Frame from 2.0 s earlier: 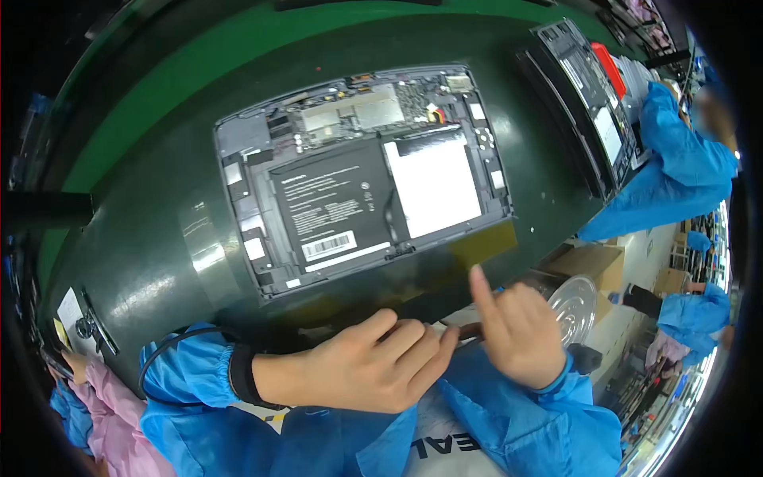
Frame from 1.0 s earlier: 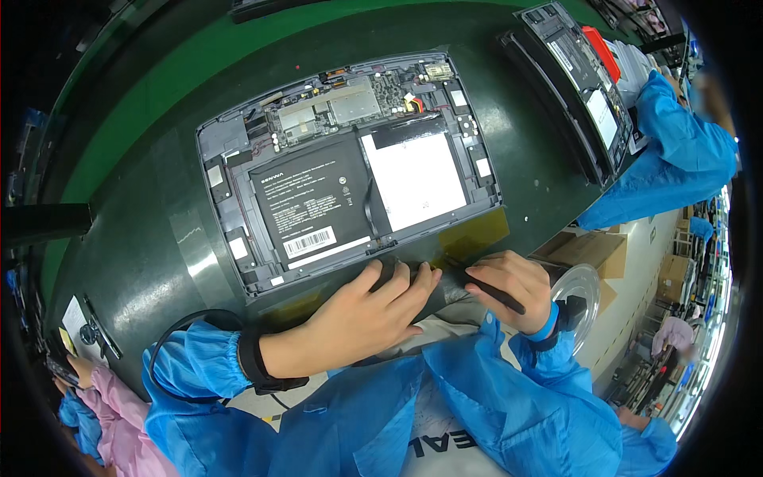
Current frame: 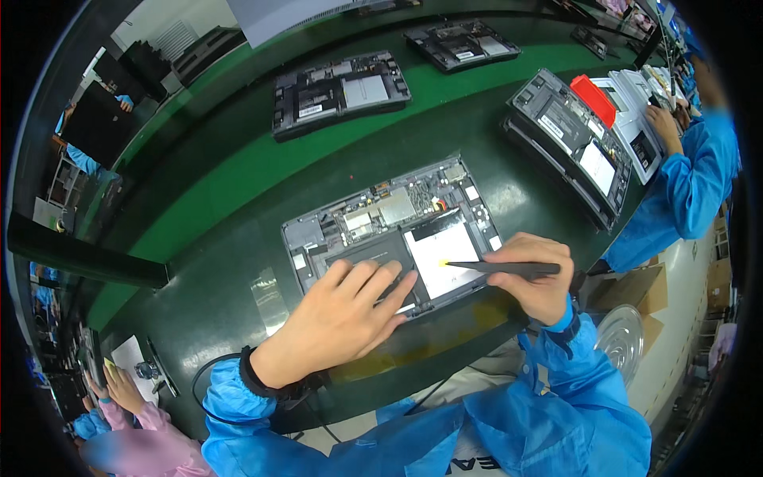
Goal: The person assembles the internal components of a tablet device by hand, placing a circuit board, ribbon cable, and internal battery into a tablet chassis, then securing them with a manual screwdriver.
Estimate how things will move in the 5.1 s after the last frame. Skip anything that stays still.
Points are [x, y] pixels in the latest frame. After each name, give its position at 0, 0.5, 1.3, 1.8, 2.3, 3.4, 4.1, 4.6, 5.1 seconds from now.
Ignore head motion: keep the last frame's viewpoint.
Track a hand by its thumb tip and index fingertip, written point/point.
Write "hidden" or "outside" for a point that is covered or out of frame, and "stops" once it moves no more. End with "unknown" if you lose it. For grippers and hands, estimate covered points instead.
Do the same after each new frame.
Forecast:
black tweezers: [505, 267] [465, 262] [485, 260] [516, 327] [513, 345] [432, 143] [472, 143] [485, 146] [464, 143]
open tablet chassis with battery: [391, 238] [391, 238] [391, 238] [391, 238] [391, 238] [391, 238] [391, 238] [354, 221] [228, 140]
small yellow tape piece: [444, 262] [408, 261] [417, 262] [410, 259] [410, 259] [410, 259] [410, 259] hidden hidden
small yellow tape piece: hidden hidden hidden [462, 327] [462, 327] [439, 199] [449, 208] hidden hidden
left hand: [393, 314]/[411, 276] [396, 324]/[409, 279] [397, 323]/[412, 278] [437, 382]/[450, 336] [440, 389]/[455, 340] [442, 266]/[453, 211] [370, 266]/[342, 198] [244, 228]/[229, 202] [187, 131]/[188, 124]
right hand: [484, 279]/[489, 256] [452, 273]/[449, 254] [468, 273]/[466, 257] [500, 335]/[501, 321] [490, 346]/[492, 331] [430, 147]/[420, 117] [464, 141]/[454, 116] [488, 138]/[475, 113] [464, 137]/[456, 115]

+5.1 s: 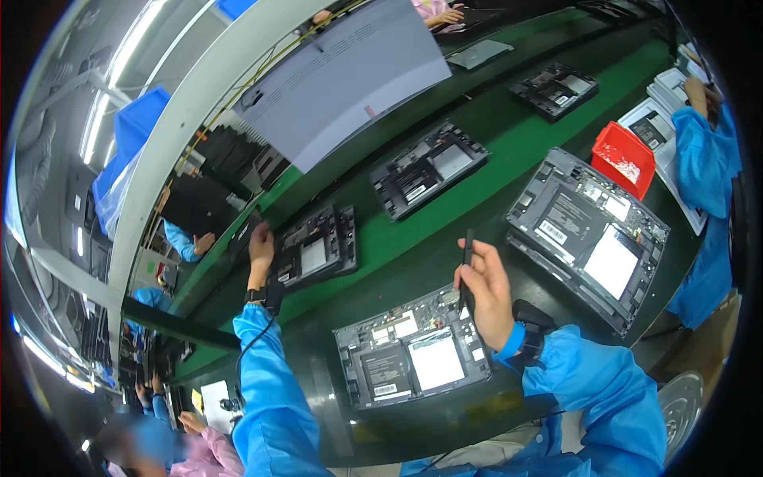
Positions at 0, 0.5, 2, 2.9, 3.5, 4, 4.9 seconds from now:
black tweezers: [465, 272] [466, 270] [427, 361] [445, 334] stops
open tablet chassis with battery: [304, 248] [282, 266] stops
open tablet chassis with battery: [429, 169] [429, 160] [401, 358] stops
left hand: [271, 240]/[271, 232] [393, 167]/[397, 170] [416, 399]/[408, 377] [416, 399]/[411, 373] stops
right hand: [463, 267]/[460, 243] [463, 270]/[463, 245] [440, 357]/[416, 342] [445, 343]/[435, 328] [446, 347]/[433, 336] stops

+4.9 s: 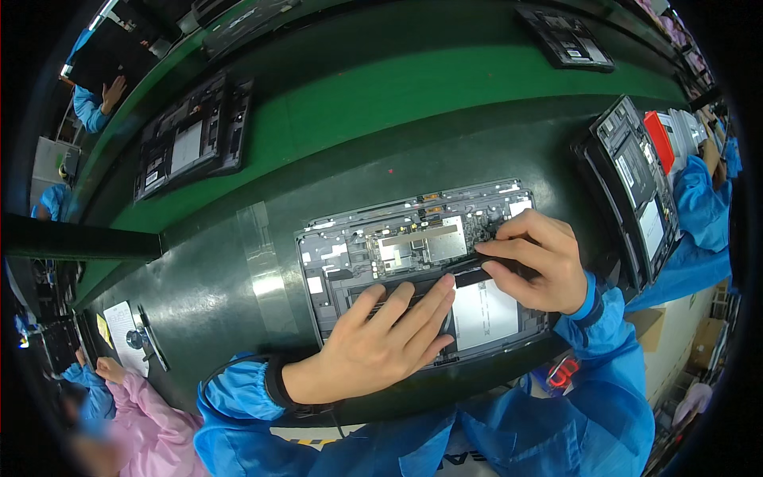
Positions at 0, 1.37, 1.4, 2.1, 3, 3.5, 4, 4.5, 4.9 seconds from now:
black tweezers: [501, 258] [501, 258] [501, 258] [527, 246] [518, 244] [515, 241] [473, 210] [497, 294] [490, 296]
left hand: [436, 338]/[441, 295] [433, 335]/[443, 291] [434, 335]/[444, 291] [437, 330]/[448, 290] [430, 327]/[445, 290] [431, 324]/[445, 288] [435, 323]/[441, 288] stops
right hand: [491, 264]/[487, 248] [492, 264]/[488, 248] [493, 263]/[490, 248] [490, 255]/[501, 249] [480, 252]/[490, 249] [477, 253]/[486, 248] [461, 253]/[480, 206] [485, 277]/[461, 259] [478, 276]/[462, 261]

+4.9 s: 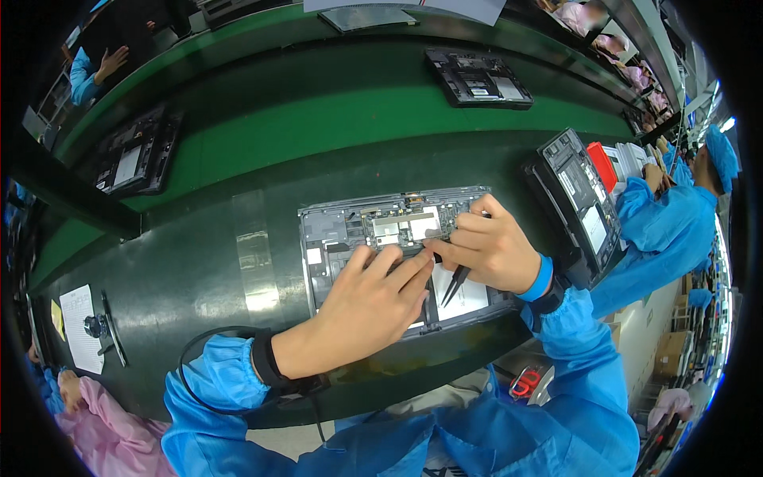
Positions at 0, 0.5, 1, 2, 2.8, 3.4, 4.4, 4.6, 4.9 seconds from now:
black tweezers: [460, 274] [474, 331] [484, 383] [504, 342] [509, 336] [511, 344] [479, 280] stops
left hand: [415, 297]/[426, 267] [431, 382]/[455, 358] [456, 400]/[489, 345] [447, 380]/[466, 337] [447, 376]/[468, 337] [453, 375]/[476, 331] [405, 355]/[424, 314] stops
right hand: [448, 260]/[435, 243] [461, 377]/[452, 347] [454, 399]/[459, 379] [493, 343]/[491, 327] [498, 335]/[497, 325] [498, 339]/[498, 332] [466, 297]/[462, 277] stops

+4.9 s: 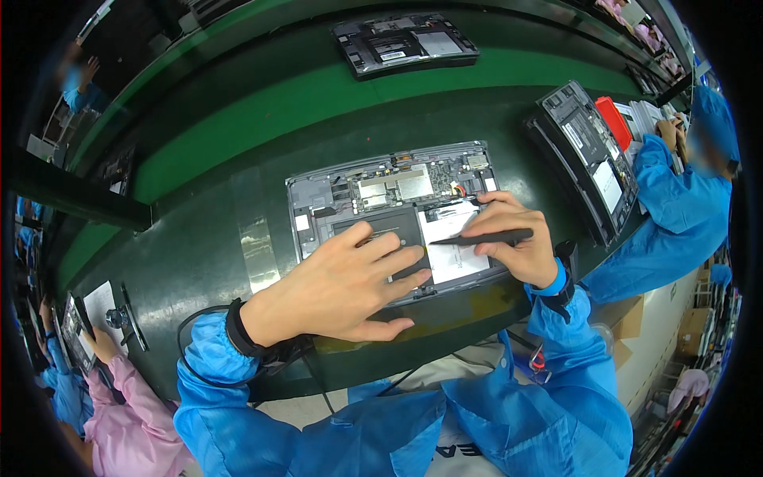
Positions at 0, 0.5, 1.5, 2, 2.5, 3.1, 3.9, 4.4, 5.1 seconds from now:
black tweezers: [483, 238] [529, 298] [524, 126] [466, 125] [461, 136] [479, 156] [503, 149] [512, 139] [558, 134]
open tablet chassis with battery: [396, 224] [396, 224] [396, 224] [396, 224] [396, 224] [372, 236] [410, 43] [427, 46] [427, 46]
open tablet chassis with battery: [405, 43] [405, 43] [405, 43] [405, 43] [405, 43] [405, 43] [405, 43] [334, 60] [370, 158]
small yellow tape piece: hidden [479, 302] [477, 163] [456, 179] [459, 194] [457, 200] hidden hidden hidden
left hand: [403, 322]/[420, 276] [449, 369]/[469, 328] [450, 239]/[447, 179] [452, 245]/[470, 203] [451, 250]/[469, 208] [307, 251]/[275, 210] [390, 7]/[387, 2] [276, 64]/[269, 88] [258, 171]/[266, 172]
right hand: [470, 255]/[463, 240] [511, 301]/[515, 291] [513, 139]/[511, 96] [466, 128]/[469, 85] [459, 150]/[465, 91] [482, 152]/[481, 126] [500, 156]/[492, 128] [508, 142]/[505, 119] [561, 129]/[550, 106]

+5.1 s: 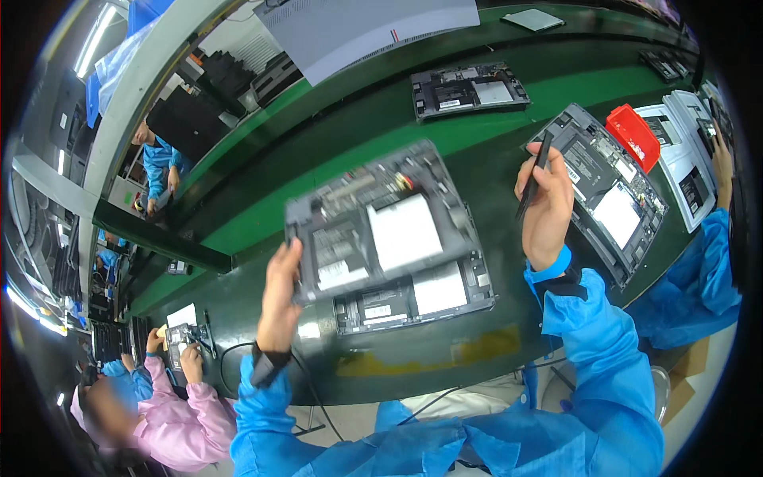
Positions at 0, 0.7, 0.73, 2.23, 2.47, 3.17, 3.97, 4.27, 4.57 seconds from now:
black tweezers: [534, 174] [447, 241] [448, 240] [461, 248] [461, 249] [464, 244] [468, 238] stops
open tablet chassis with battery: [379, 224] [408, 275] stops
left hand: [295, 239]/[305, 238] [405, 298]/[409, 278] [407, 297]/[410, 278] [408, 299]/[410, 281] [408, 298]/[409, 279] [408, 296]/[410, 276] [404, 296]/[407, 278] stops
right hand: [533, 168]/[522, 146] [447, 247]/[456, 231] [449, 248]/[456, 231] [445, 257]/[437, 244] [444, 258]/[435, 244] unknown

